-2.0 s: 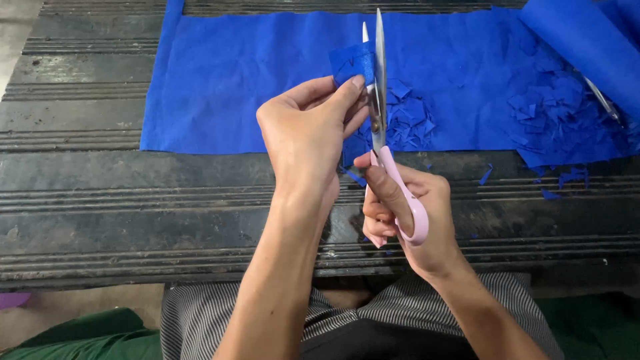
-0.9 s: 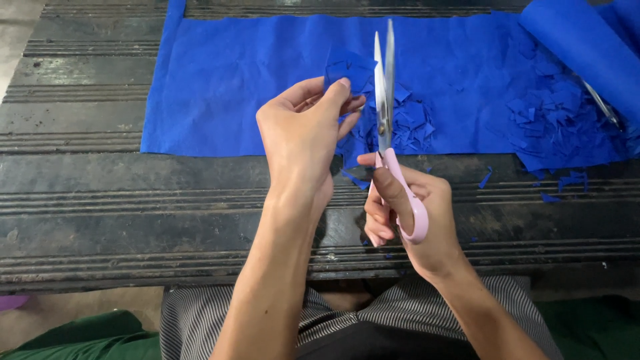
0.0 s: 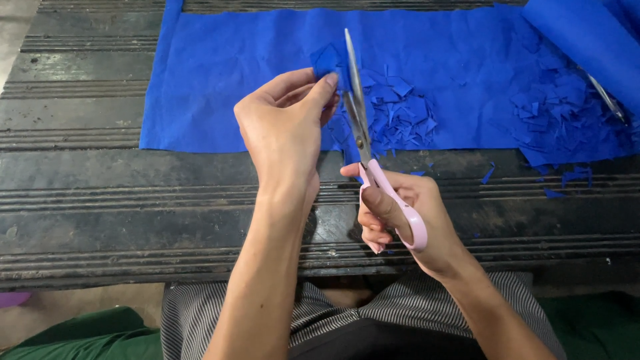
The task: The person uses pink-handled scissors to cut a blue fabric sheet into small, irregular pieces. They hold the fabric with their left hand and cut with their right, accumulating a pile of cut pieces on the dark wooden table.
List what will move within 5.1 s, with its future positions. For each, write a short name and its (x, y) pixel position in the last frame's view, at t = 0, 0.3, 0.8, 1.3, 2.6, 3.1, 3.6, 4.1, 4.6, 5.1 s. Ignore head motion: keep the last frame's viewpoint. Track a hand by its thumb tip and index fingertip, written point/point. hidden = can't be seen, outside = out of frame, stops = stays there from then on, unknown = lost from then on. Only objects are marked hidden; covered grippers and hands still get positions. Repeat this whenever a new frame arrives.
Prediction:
small blue fabric piece: (331, 65) (338, 67) (342, 68) (341, 69) (339, 66) (324, 73) (337, 82) (345, 82) stops
left hand: (334, 80)/(325, 71) (345, 83)/(335, 75) (347, 83)/(332, 79) (347, 85)/(334, 80) (347, 80)/(336, 77) (327, 73)/(328, 81) (337, 81)/(338, 84) (347, 88)/(345, 89) stops
right hand: (361, 185)/(344, 183) (366, 176)/(343, 181) (371, 175)/(346, 187) (372, 174)/(348, 188) (368, 176)/(357, 193) (352, 191)/(352, 195) (364, 180)/(347, 183) (372, 174)/(349, 187) (372, 168)/(361, 210) (372, 167)/(370, 216)

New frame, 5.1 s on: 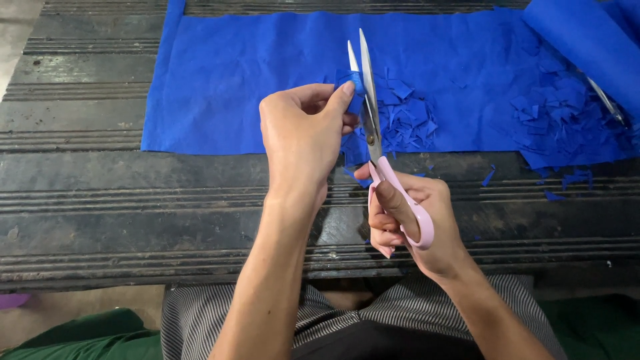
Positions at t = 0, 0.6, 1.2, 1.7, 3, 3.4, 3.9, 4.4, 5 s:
small blue fabric piece: (346, 84) (346, 86) (341, 86) (330, 82) (352, 86) (352, 85) (344, 80) (348, 84) (353, 83)
left hand: (350, 90)/(350, 91) (345, 84)/(348, 91) (339, 87)/(344, 95) (324, 95)/(325, 66) (352, 88)/(348, 89) (352, 86)/(348, 89) (351, 90)/(337, 80) (349, 87)/(348, 85) (353, 88)/(352, 88)
right hand: (373, 170)/(371, 218) (369, 172)/(371, 217) (368, 182)/(362, 202) (374, 188)/(351, 178) (380, 186)/(350, 180) (379, 187)/(353, 182) (379, 189)/(347, 184) (375, 187)/(344, 180) (382, 187)/(346, 179)

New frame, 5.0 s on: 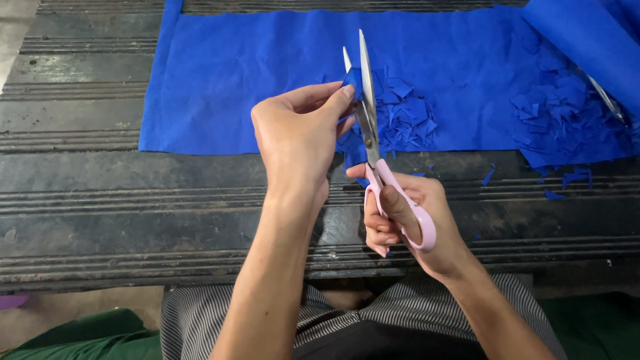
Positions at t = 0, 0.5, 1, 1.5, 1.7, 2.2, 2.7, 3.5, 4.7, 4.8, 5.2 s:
pink-handled scissors: (371, 148) (372, 147) (371, 147) (371, 146) (370, 146) (388, 138) (439, 84) (410, 73) (364, 134) (367, 132) (369, 131)
small blue fabric piece: (352, 82) (353, 84) (352, 84) (350, 81) (349, 81) (338, 78) (380, 113) (356, 105) (334, 63) (337, 64) (342, 64)
left hand: (352, 87)/(351, 86) (351, 88)/(352, 88) (352, 89)/(350, 88) (350, 86)/(349, 86) (349, 86)/(348, 86) (329, 82)/(327, 84) (380, 116)/(372, 110) (367, 105)/(357, 122) (347, 70)/(327, 78) (351, 73)/(331, 78) (356, 72)/(337, 79)
right hand: (382, 187)/(346, 179) (384, 187)/(346, 178) (383, 188)/(346, 177) (382, 187)/(353, 182) (374, 184)/(353, 183) (387, 177)/(357, 159) (387, 127)/(412, 98) (370, 126)/(389, 94) (366, 176)/(335, 162) (372, 174)/(338, 159) (375, 173)/(340, 158)

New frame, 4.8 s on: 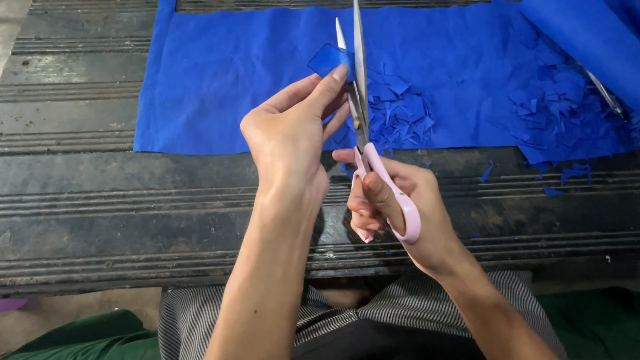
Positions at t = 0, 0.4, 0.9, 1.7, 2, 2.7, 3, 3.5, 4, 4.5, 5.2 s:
pink-handled scissors: (361, 131) (363, 130) (365, 131) (364, 132) (365, 132) (358, 141) (355, 144) (361, 140) stops
small blue fabric piece: (330, 62) (335, 62) (334, 64) (332, 64) (322, 67) (315, 70) (317, 68) (335, 71) stops
left hand: (344, 71)/(325, 77) (349, 70)/(331, 77) (348, 72)/(330, 77) (345, 72)/(330, 77) (336, 77)/(316, 81) (322, 78)/(311, 80) (323, 76)/(315, 79) (343, 79)/(333, 83) (342, 79)/(334, 84) (342, 79)/(334, 82) (338, 74)/(333, 82)
right hand: (366, 174)/(333, 158) (369, 172)/(335, 157) (374, 174)/(338, 165) (363, 176)/(342, 172) (356, 179)/(344, 165) (357, 184)/(336, 171) (356, 189)/(332, 172) (360, 180)/(336, 168) (364, 176)/(336, 168) (363, 183)/(343, 177) (362, 183)/(345, 177)

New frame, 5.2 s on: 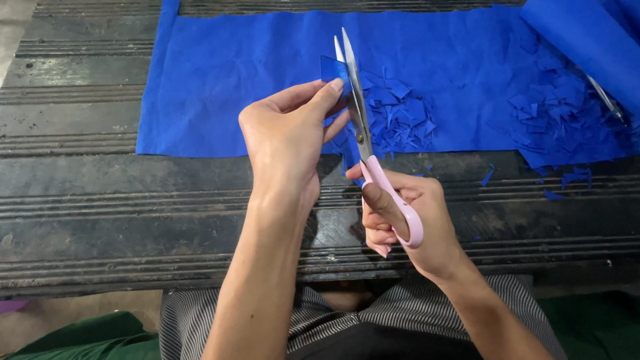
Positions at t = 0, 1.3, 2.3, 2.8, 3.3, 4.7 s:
pink-handled scissors: (363, 144) (397, 129) (429, 97) (433, 71) (443, 61) (376, 142)
small blue fabric piece: hidden hidden (370, 120) (356, 112) (362, 101) (351, 71)
left hand: (341, 79)/(335, 86) (332, 123)/(347, 114) (375, 126)/(351, 123) (365, 105)/(352, 98) (366, 116)/(295, 83) (355, 79)/(344, 86)
right hand: (364, 187)/(346, 180) (378, 159)/(370, 158) (381, 133)/(401, 115) (383, 117)/(410, 89) (390, 112)/(421, 80) (390, 196)/(345, 162)

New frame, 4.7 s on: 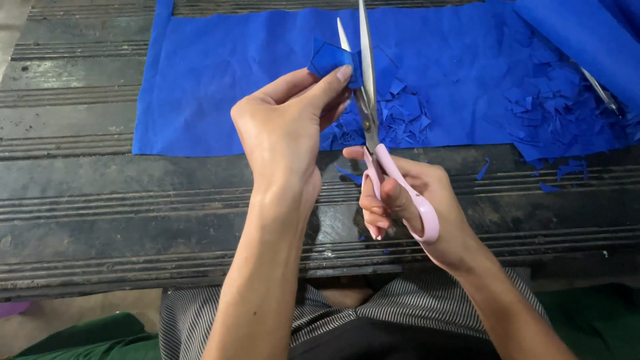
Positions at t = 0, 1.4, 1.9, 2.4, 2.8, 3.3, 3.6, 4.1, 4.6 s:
pink-handled scissors: (371, 133) (374, 133) (374, 134) (373, 137) (370, 139) (382, 131) (386, 128) (374, 138) (371, 140)
small blue fabric piece: (345, 63) (349, 65) (347, 66) (345, 67) (339, 74) (326, 79) (331, 82) (329, 76) (333, 73)
left hand: (349, 70)/(339, 78) (354, 72)/(344, 88) (354, 72)/(346, 88) (354, 76)/(344, 87) (350, 80)/(341, 91) (333, 87)/(327, 89) (337, 82)/(339, 97) (342, 82)/(335, 87) (341, 75)/(340, 85)
right hand: (385, 184)/(341, 154) (393, 179)/(347, 163) (385, 179)/(354, 170) (379, 178)/(357, 175) (374, 181)/(356, 178) (379, 167)/(359, 159) (369, 173)/(361, 158) (361, 200)/(355, 180) (375, 192)/(344, 177)

